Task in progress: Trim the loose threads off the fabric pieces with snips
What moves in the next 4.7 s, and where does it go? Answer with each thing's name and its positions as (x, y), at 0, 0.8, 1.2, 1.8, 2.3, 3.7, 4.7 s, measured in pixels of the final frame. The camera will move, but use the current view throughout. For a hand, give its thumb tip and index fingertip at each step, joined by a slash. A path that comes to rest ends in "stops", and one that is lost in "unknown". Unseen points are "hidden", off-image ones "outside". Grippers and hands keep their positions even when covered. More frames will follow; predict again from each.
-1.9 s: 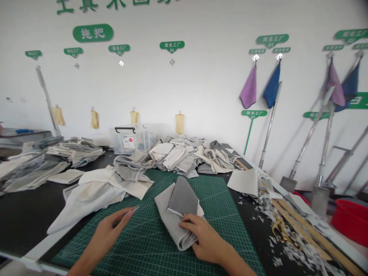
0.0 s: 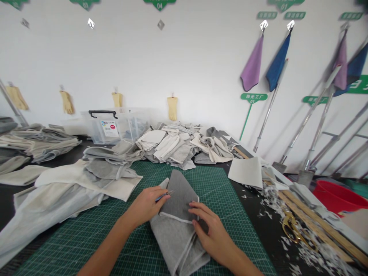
right hand: (196, 221)/(187, 211) (198, 217)/(190, 208) (198, 217)/(190, 209) (199, 216)/(191, 207) (198, 215)/(191, 205) stops

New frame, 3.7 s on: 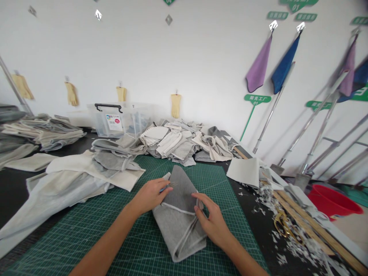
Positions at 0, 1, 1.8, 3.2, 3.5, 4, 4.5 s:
blue thread snips: (164, 188) (167, 189) (167, 191) (170, 193) (172, 200) (161, 237) (143, 197)
left hand: (171, 189)/(173, 185) (173, 191)/(176, 186) (174, 192)/(175, 187) (175, 194)/(177, 188) (178, 204)/(181, 202) (163, 238)/(171, 225) (148, 202)/(149, 196)

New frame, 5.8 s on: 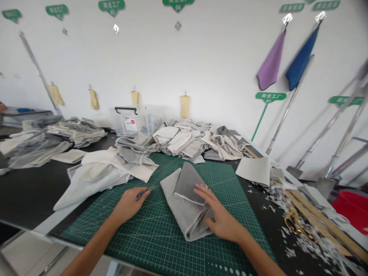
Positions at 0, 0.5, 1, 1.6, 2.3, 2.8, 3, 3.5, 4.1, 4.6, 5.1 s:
blue thread snips: (143, 192) (145, 192) (146, 193) (148, 191) (150, 191) (149, 192) (151, 192) (149, 193) (180, 172) (183, 165) (184, 165)
folded grey fabric piece: (186, 201) (185, 200) (192, 167) (111, 152) (119, 154) (123, 155) (129, 152) stops
left hand: (151, 191)/(152, 190) (148, 189)/(150, 189) (148, 192)/(147, 195) (147, 194)/(148, 195) (149, 195)/(149, 195) (149, 194)/(150, 195) (150, 194)/(152, 194) (151, 193)/(155, 191) (183, 173)/(184, 171) (186, 164)/(189, 165) (186, 165)/(188, 166)
right hand: (210, 220)/(196, 193) (204, 229)/(182, 196) (199, 167)/(196, 163) (123, 138)/(125, 133) unknown

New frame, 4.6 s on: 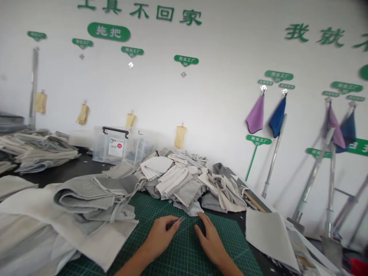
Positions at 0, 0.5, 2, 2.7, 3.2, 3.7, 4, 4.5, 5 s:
blue thread snips: (174, 222) (175, 222) (176, 226) outside outside (105, 263) (134, 217) (121, 240) (119, 245)
off-white folded fabric bundle: (174, 181) (174, 181) (185, 167) (171, 183) outside outside outside outside outside
left hand: (179, 220)/(182, 222) (179, 223)/(181, 222) (181, 227)/(182, 225) outside outside unknown
right hand: (198, 225)/(198, 213) (191, 187)/(184, 174) (189, 163)/(188, 163) (180, 166)/(177, 164) outside/(126, 251) outside/(134, 252) (151, 268)/(148, 244) (149, 257)/(151, 237) (149, 258)/(152, 237)

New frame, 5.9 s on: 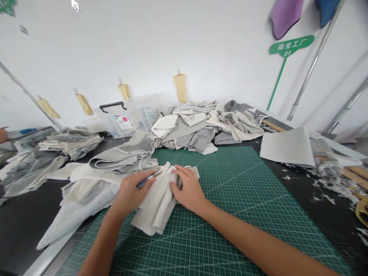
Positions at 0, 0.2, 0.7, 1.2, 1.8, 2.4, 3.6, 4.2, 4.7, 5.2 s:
blue thread snips: (147, 180) (150, 183) (148, 181) (151, 183) (148, 182) (149, 182) (148, 183) (146, 190) (142, 200) (140, 205)
left hand: (155, 180)/(156, 173) (157, 182)/(158, 178) (156, 181)/(157, 175) (158, 183)/(159, 177) (157, 183)/(158, 176) (156, 182)/(157, 177) (157, 183)/(158, 177) (154, 191)/(155, 186) (149, 200)/(150, 194) (147, 204)/(148, 196)

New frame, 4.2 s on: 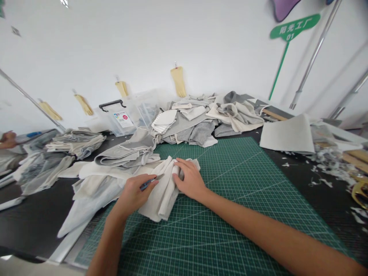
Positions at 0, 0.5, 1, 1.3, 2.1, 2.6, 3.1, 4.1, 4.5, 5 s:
blue thread snips: (149, 182) (146, 192) (144, 196) (145, 196) (146, 195) (145, 195) (147, 196) (150, 196) (152, 195) (152, 191)
left hand: (156, 183)/(157, 179) (152, 191)/(153, 186) (150, 195)/(152, 188) (150, 196)/(152, 189) (151, 194)/(154, 188) (150, 194)/(154, 188) (152, 196)/(156, 189) (154, 196)/(159, 189) (155, 196)/(161, 188) (154, 193)/(158, 183)

